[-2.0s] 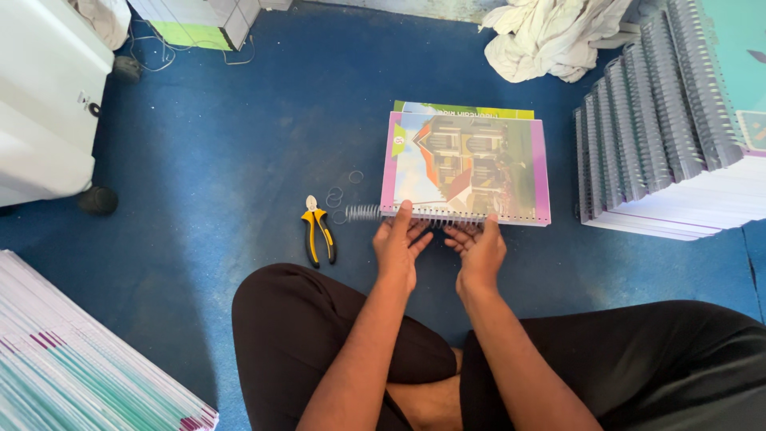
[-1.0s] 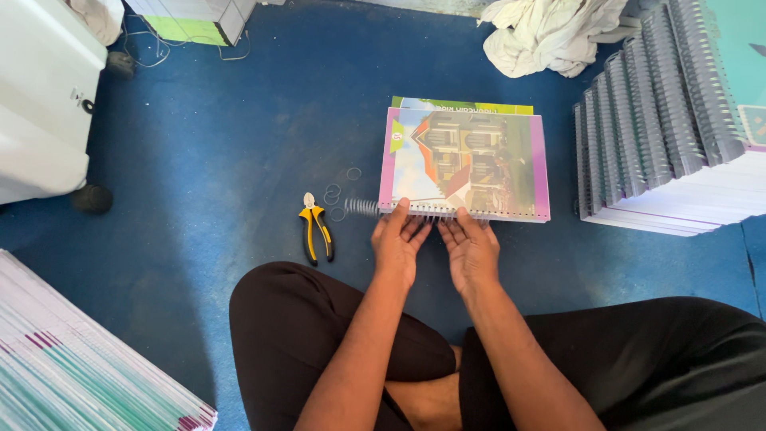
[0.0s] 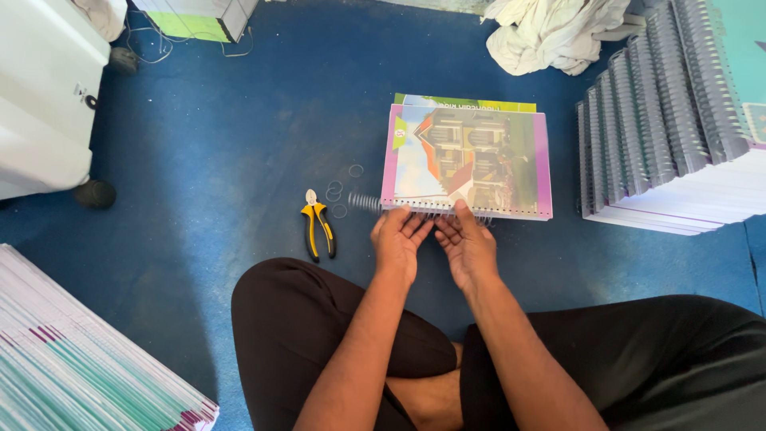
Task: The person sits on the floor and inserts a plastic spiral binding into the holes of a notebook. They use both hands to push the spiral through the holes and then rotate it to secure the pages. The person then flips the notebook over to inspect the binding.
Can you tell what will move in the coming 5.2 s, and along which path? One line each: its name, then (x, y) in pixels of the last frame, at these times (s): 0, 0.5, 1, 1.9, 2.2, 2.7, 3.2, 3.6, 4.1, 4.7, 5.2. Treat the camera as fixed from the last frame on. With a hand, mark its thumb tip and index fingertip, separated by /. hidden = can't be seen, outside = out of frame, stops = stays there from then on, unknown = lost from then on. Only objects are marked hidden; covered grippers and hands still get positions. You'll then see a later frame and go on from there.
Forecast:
right hand: (460, 202)/(453, 211) (454, 211)/(453, 204) (461, 210)/(455, 206) (456, 211)/(451, 207) (458, 204)/(452, 211) (461, 205)/(454, 206) (490, 203)/(469, 205) (499, 204)/(477, 207) (498, 200)/(473, 208) (469, 203)/(467, 209) (453, 210)/(453, 204)

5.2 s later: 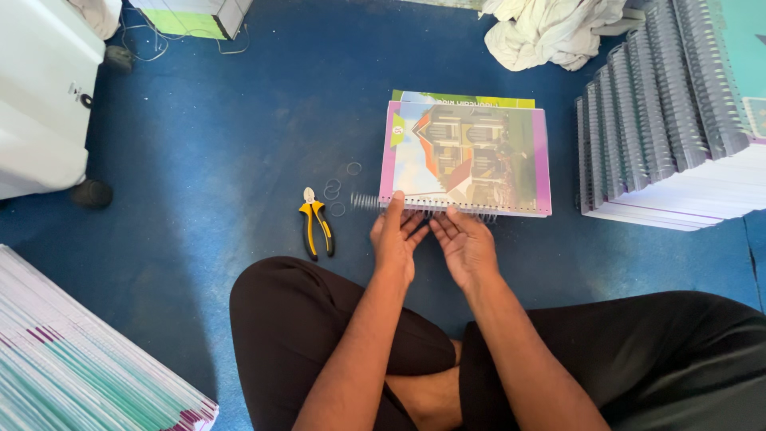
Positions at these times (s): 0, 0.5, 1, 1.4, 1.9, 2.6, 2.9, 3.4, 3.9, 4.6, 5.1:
right hand: (452, 208)/(452, 202) (456, 206)/(453, 204) (459, 200)/(453, 210) (458, 207)/(455, 205) (463, 203)/(454, 203) (480, 197)/(459, 207) (505, 202)/(481, 200) (512, 202)/(482, 202) (507, 203)/(478, 207) (471, 200)/(465, 211) (463, 211)/(465, 205)

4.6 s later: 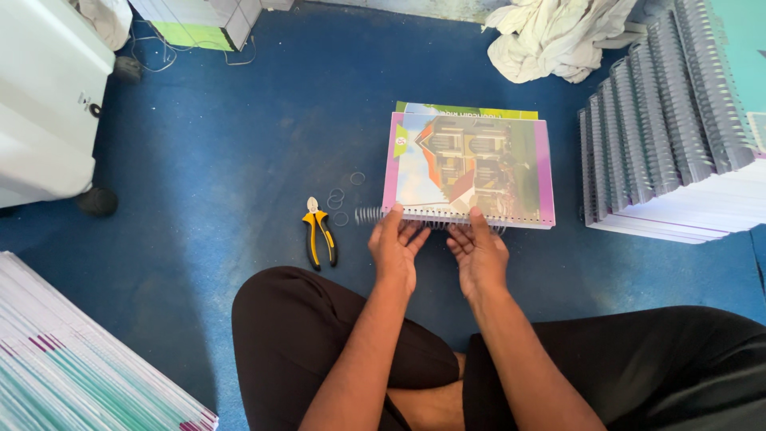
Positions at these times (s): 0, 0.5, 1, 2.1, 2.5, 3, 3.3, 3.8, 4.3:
left hand: (395, 209)/(399, 210) (394, 205)/(398, 218) (416, 208)/(416, 215) (409, 207)/(413, 207) (421, 209)/(416, 215) (403, 213)/(404, 208) (403, 202)/(401, 217) (421, 211)/(416, 207) (420, 213)/(414, 206)

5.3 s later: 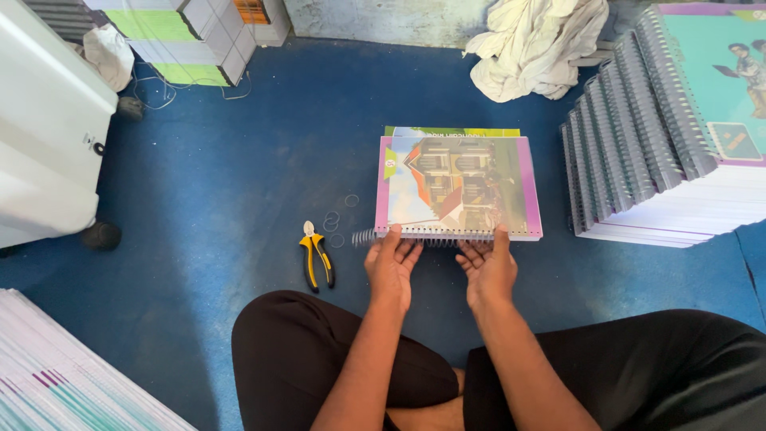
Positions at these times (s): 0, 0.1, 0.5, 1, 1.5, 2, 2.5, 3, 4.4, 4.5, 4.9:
left hand: (395, 228)/(397, 231) (394, 229)/(395, 230) (398, 228)/(396, 236) (402, 234)/(398, 229) (404, 227)/(403, 235) (405, 232)/(404, 234) (407, 231)/(404, 227) (414, 230)/(410, 237) (421, 240)/(416, 231) (417, 237)/(414, 234) (404, 231)/(406, 232)
right hand: (503, 226)/(479, 233) (502, 226)/(480, 235) (501, 229)/(485, 229) (503, 226)/(480, 234) (484, 230)/(480, 227) (485, 225)/(473, 229) (469, 227)/(464, 235) (446, 241)/(451, 226) (462, 228)/(458, 238) (460, 233)/(453, 234) (460, 233)/(461, 232)

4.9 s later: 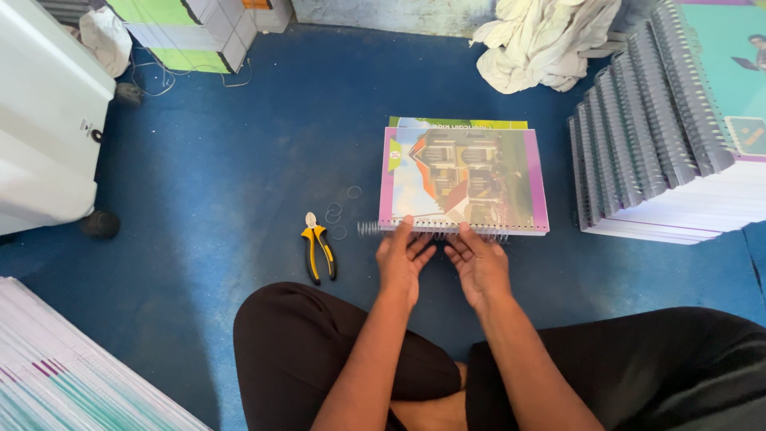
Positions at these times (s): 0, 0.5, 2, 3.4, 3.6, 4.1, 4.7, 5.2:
left hand: (408, 223)/(410, 225) (393, 218)/(394, 233) (386, 217)/(390, 232) (395, 224)/(397, 221) (397, 220)/(396, 229) (414, 228)/(413, 221) (414, 220)/(412, 229) (392, 224)/(392, 225)
right hand: (464, 226)/(464, 225) (481, 226)/(475, 222) (461, 229)/(464, 223) (514, 223)/(491, 226) (513, 226)/(494, 226) (516, 226)/(495, 225) (471, 227)/(472, 219) (473, 213)/(468, 227)

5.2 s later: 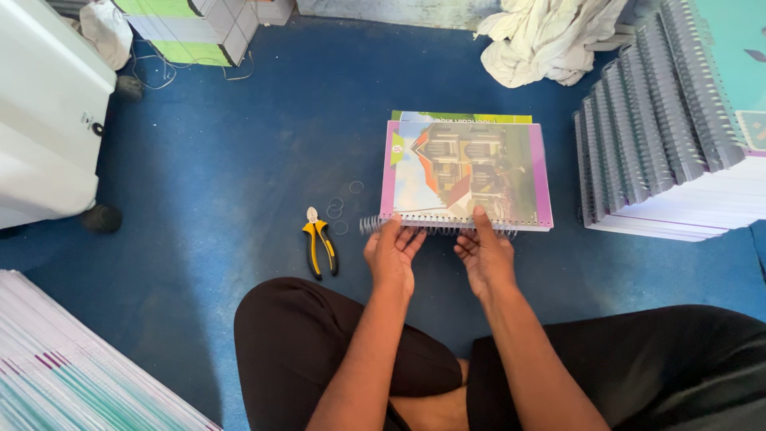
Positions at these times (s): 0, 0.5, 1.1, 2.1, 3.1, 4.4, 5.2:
left hand: (395, 219)/(395, 220) (390, 220)/(395, 220) (409, 213)/(411, 213) (396, 220)/(394, 217) (425, 219)/(421, 227) (419, 222)/(418, 219) (403, 214)/(411, 218)
right hand: (477, 209)/(472, 223) (476, 210)/(469, 222) (464, 220)/(467, 222) (470, 214)/(464, 221) (469, 222)/(468, 218) (475, 213)/(470, 226) (519, 218)/(497, 218)

